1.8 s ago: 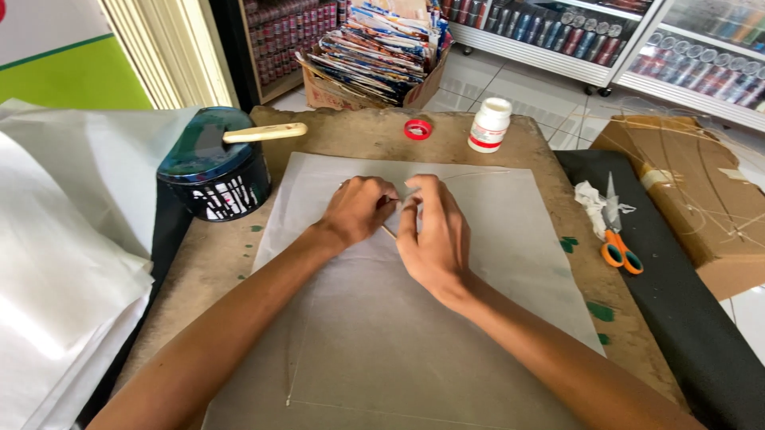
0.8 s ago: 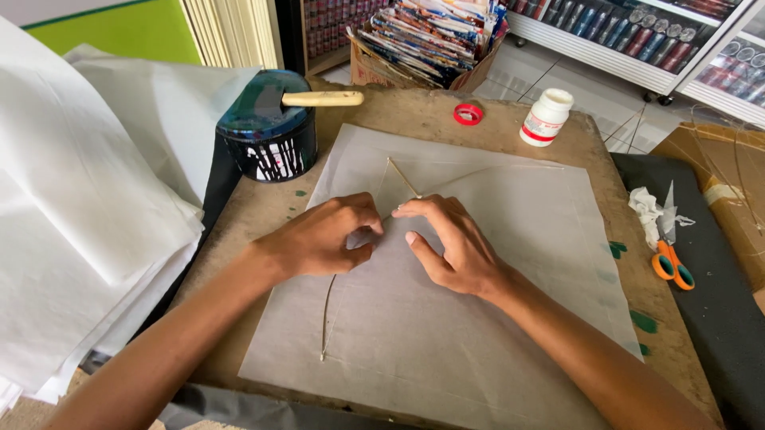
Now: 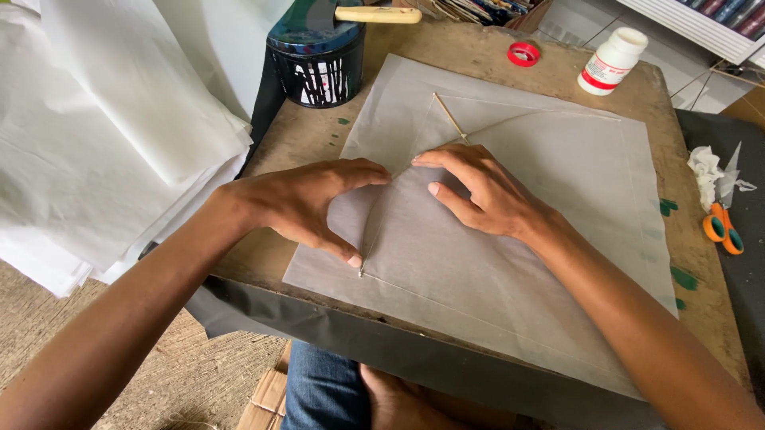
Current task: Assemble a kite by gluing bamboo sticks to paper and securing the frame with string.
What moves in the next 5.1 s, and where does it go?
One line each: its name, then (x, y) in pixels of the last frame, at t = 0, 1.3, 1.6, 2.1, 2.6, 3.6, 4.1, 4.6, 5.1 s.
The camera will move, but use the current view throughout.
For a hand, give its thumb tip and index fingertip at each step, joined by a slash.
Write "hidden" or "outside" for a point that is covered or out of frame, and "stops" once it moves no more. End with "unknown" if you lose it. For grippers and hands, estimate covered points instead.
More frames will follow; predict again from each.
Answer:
left hand: (356, 264)/(388, 187) (374, 234)/(397, 158) (392, 224)/(387, 187) (395, 215)/(379, 199) (383, 208)/(380, 197) (388, 200)/(383, 196) (387, 165)/(412, 174) (379, 176)/(396, 179) (385, 185)/(382, 198)
right hand: (433, 183)/(415, 161) (435, 191)/(413, 163) (449, 183)/(429, 149) (442, 189)/(425, 154) (440, 192)/(418, 157) (440, 196)/(419, 155) (443, 195)/(424, 164) stops

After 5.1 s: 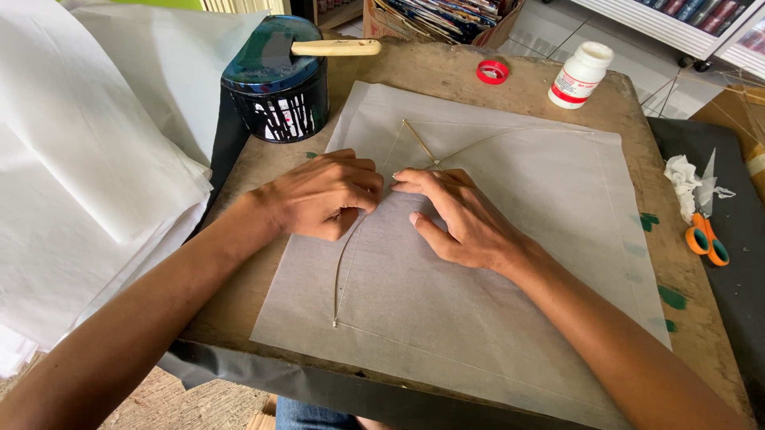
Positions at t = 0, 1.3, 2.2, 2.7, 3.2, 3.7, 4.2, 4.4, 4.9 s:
bamboo kite frame with string: (469, 207) (468, 205) (470, 207) (476, 210) (461, 218) (445, 223) (443, 219) stops
left hand: (356, 208)/(354, 221) (349, 231)/(349, 227) (366, 232)/(354, 225) (426, 193)/(417, 192) (447, 176)/(443, 181) (453, 164)/(454, 166) (459, 160)/(455, 160) (465, 158)/(455, 158) (466, 156)/(456, 158)
right hand: (415, 215)/(396, 182) (411, 215)/(392, 179) (414, 212)/(396, 176) (468, 165)/(466, 136) (513, 144)/(523, 124) (531, 196)/(533, 164) (526, 198)/(526, 161) stops

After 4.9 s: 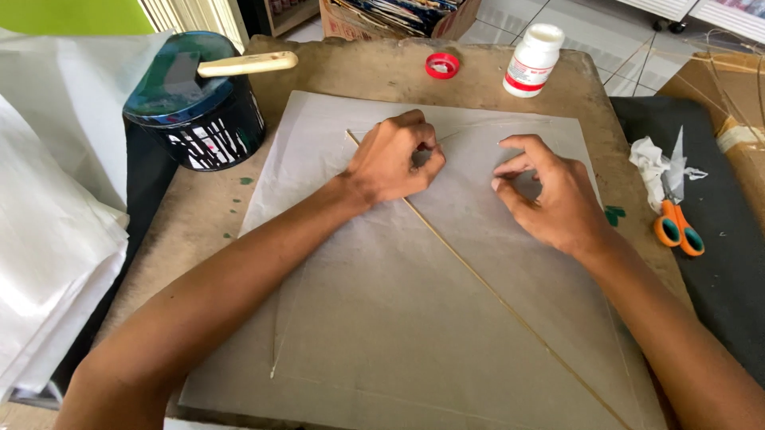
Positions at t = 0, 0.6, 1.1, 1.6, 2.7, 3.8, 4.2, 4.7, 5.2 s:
bamboo kite frame with string: (422, 216) (422, 219) (422, 231) (414, 233) (410, 233) stops
left hand: (438, 152)/(429, 155) (431, 154)/(425, 159) (432, 160)/(438, 149) (451, 158)/(452, 149) (451, 156)/(452, 149) (451, 155)/(453, 150) (451, 157)/(457, 147) stops
right hand: (499, 187)/(499, 150) (503, 190)/(499, 153) (567, 166)/(572, 126) (546, 157)/(539, 116) (510, 126)/(513, 97) (546, 150)/(524, 103) (536, 145)/(513, 109) (535, 145)/(516, 100) (552, 144)/(537, 94)

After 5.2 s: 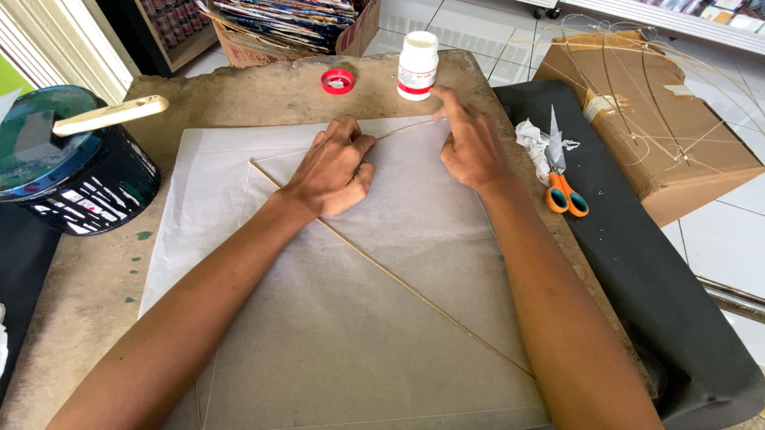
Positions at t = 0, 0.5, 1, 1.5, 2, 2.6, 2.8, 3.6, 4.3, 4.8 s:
right hand: (455, 133)/(430, 91) (453, 136)/(430, 94) (447, 137)/(422, 95) (444, 141)/(415, 100) (440, 144)/(412, 97) (453, 135)/(431, 85) (454, 134)/(433, 85) stops

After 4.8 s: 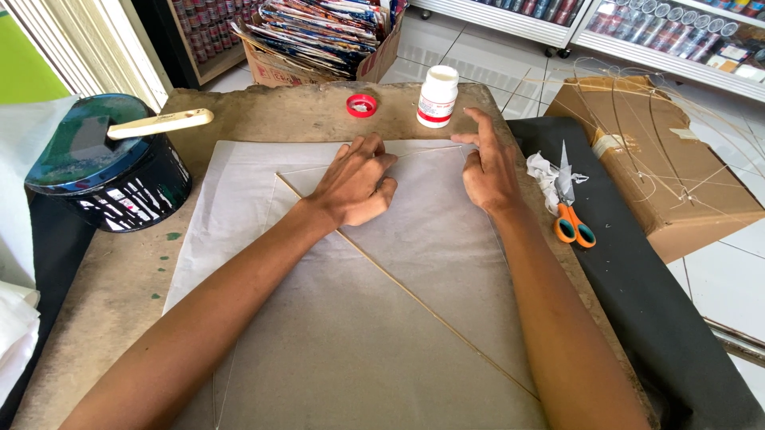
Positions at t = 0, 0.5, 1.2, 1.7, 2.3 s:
left hand: (388, 182)/(393, 172) (378, 166)/(391, 161) (380, 166)/(391, 164) (385, 173)/(394, 161) (385, 177)/(395, 161)

